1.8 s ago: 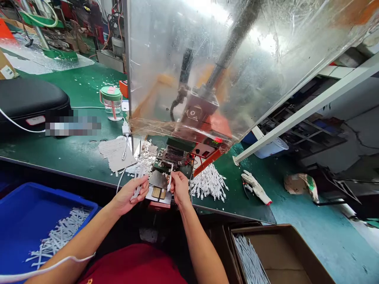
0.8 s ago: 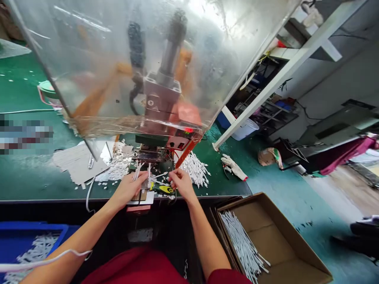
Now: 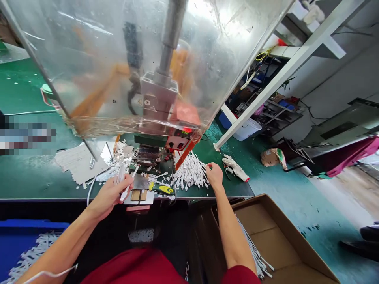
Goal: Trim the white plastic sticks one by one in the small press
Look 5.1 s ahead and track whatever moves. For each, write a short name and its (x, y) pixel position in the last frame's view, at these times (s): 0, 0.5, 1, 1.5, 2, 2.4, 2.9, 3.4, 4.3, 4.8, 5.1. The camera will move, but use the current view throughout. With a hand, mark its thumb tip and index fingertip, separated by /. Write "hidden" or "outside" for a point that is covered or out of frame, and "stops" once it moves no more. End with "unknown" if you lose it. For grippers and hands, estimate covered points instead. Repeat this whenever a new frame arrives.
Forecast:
bunch of white plastic sticks: (120, 178) (114, 189) (112, 190) (114, 188) (110, 187) (112, 187) (128, 177) (142, 170) (112, 187) (114, 188) (124, 179)
white plastic stick: hidden (203, 165) (201, 163) (184, 180) (148, 176) (147, 176) (147, 176) (149, 173) hidden hidden hidden
white plastic stick: hidden hidden hidden hidden hidden hidden hidden (201, 167) (152, 181) (151, 176) (150, 176)
left hand: (135, 179)/(131, 189) (127, 182)/(129, 186) (125, 182)/(127, 190) (127, 180)/(128, 188) (124, 180)/(125, 188) (125, 181)/(126, 190) (141, 175)/(144, 179) (153, 172)/(149, 181) (123, 178)/(120, 187) (124, 177)/(127, 185) (137, 177)/(132, 191)
right hand: (208, 166)/(206, 166) (204, 167)/(202, 168) (204, 165)/(203, 166) (185, 170)/(186, 172) (148, 170)/(151, 177) (147, 169)/(151, 177) (147, 169)/(150, 176) (200, 168)/(198, 170) (152, 173)/(155, 180) (149, 168)/(153, 174) (149, 166)/(153, 173)

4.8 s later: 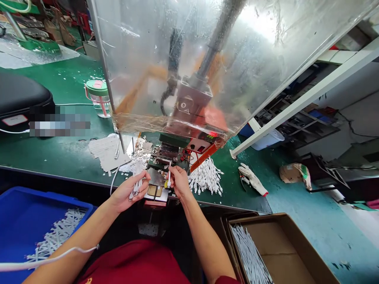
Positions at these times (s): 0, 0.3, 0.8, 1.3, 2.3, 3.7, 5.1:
bunch of white plastic sticks: (137, 181) (146, 174) (162, 168) (152, 170) (134, 178) (140, 175) (110, 174)
white plastic stick: (169, 174) (169, 175) (168, 174) (159, 174) hidden hidden hidden
white plastic stick: hidden hidden hidden hidden (171, 175) (169, 175) (132, 187)
left hand: (146, 172)/(149, 179) (158, 173)/(152, 186) (173, 171)/(170, 178) (164, 173)/(155, 185) (147, 173)/(148, 181) (152, 175)/(153, 183) (131, 174)/(128, 180)
right hand: (169, 166)/(172, 172) (169, 165)/(171, 172) (187, 177)/(186, 183) (216, 172)/(214, 173) (170, 171)/(172, 178) (168, 172)/(171, 178) (174, 190)/(171, 183)

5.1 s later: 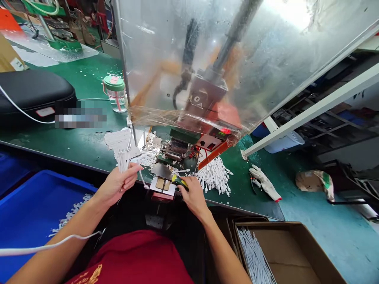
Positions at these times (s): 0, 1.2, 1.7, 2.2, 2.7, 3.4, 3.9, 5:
bunch of white plastic sticks: (123, 164) (117, 168) (133, 164) (152, 158) (137, 164) (138, 166) (143, 163) (144, 167)
scraper with yellow and black handle: (173, 177) (191, 172) (173, 172) (178, 175) stops
white plastic stick: (142, 177) (133, 184) (145, 183) (162, 173) (162, 165) (162, 165) (161, 166) hidden
left hand: (142, 166)/(139, 171) (136, 171)/(133, 178) (150, 170)/(145, 175) (167, 161)/(160, 168) (150, 164)/(153, 168) (150, 167)/(152, 171) (156, 164)/(159, 166) (156, 166)/(155, 169)
right hand: (181, 185)/(179, 178) (195, 180)/(194, 172) (180, 178)/(177, 170) (163, 166)/(164, 175) (163, 160)/(165, 168) (163, 159)/(165, 167) (163, 158)/(164, 166) (230, 168)/(228, 169)

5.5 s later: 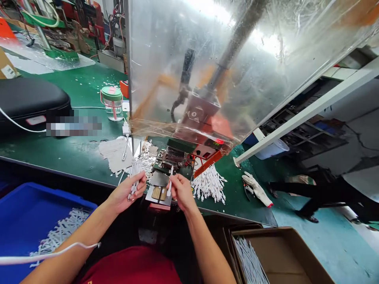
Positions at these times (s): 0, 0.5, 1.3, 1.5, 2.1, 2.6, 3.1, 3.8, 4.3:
bunch of white plastic sticks: (136, 178) (133, 183) (147, 171) (151, 169) (146, 173) (133, 181) (138, 182) (153, 171) (149, 174)
white plastic stick: (171, 181) (161, 175) (159, 175) (162, 175) (153, 180) hidden hidden hidden hidden
white plastic stick: hidden hidden hidden (220, 180) (223, 174) (164, 176) (164, 176) (164, 175) (159, 180)
white plastic stick: hidden hidden hidden hidden hidden hidden hidden (219, 181) (225, 169)
left hand: (145, 172)/(143, 181) (144, 176)/(143, 184) (162, 175)/(162, 173) (164, 173)/(163, 175) (159, 175)/(152, 184) (145, 175)/(148, 176) (150, 174)/(141, 188) (166, 173)/(164, 177) (162, 177)/(155, 185)
right hand: (172, 175)/(172, 184) (162, 167)/(163, 175) (188, 178)/(187, 179) (218, 180)/(216, 182) (220, 174)/(221, 176) (166, 170)/(167, 177) (165, 169)/(166, 175) (216, 180)/(214, 182) (225, 168)/(224, 171)

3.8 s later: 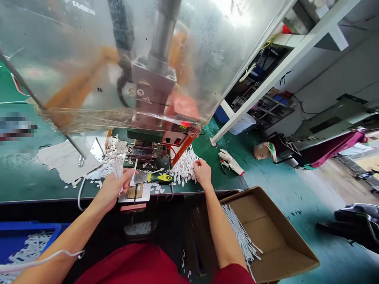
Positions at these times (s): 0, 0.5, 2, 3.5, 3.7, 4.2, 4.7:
bunch of white plastic sticks: (118, 171) (112, 177) (119, 170) (110, 188) (101, 186) (97, 189) (98, 189)
white plastic stick: (134, 172) (127, 180) hidden hidden hidden hidden hidden
white plastic stick: (196, 163) (201, 151) (136, 173) hidden hidden hidden hidden
white plastic stick: hidden hidden hidden (212, 154) (165, 174) (138, 174) (136, 173)
left hand: (135, 170)/(136, 174) (129, 175)/(124, 186) (134, 172)/(136, 167) (118, 179)/(118, 178) (115, 176)/(121, 175) (112, 179)/(119, 175) (111, 177)/(105, 192)
right hand: (194, 163)/(192, 165) (200, 151)/(200, 153) (140, 167)/(142, 172) (211, 151)/(212, 152) (167, 172)/(168, 175) (138, 165)/(142, 171) (137, 163)/(139, 171)

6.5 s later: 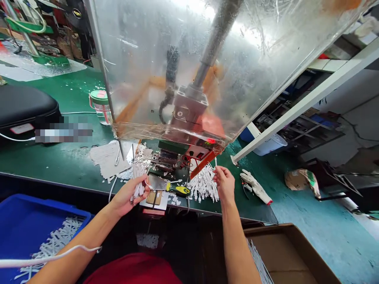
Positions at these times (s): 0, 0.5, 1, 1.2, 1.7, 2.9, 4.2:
bunch of white plastic sticks: (139, 181) (133, 183) (133, 184) (138, 179) (151, 176) (140, 182) (153, 179)
white plastic stick: (216, 169) (163, 181) (162, 180) (162, 181) (162, 180) (149, 186) hidden
left hand: (149, 176)/(147, 184) (145, 179)/(148, 178) (145, 178)/(136, 193) (152, 179)/(145, 191) (163, 177)/(163, 180) (153, 184)/(151, 184) (164, 179)/(165, 182)
right hand: (216, 166)/(215, 167) (163, 173)/(164, 181) (162, 173)/(163, 180) (162, 173)/(164, 180) (191, 177)/(190, 180) (168, 176)/(170, 185) (192, 177)/(192, 183)

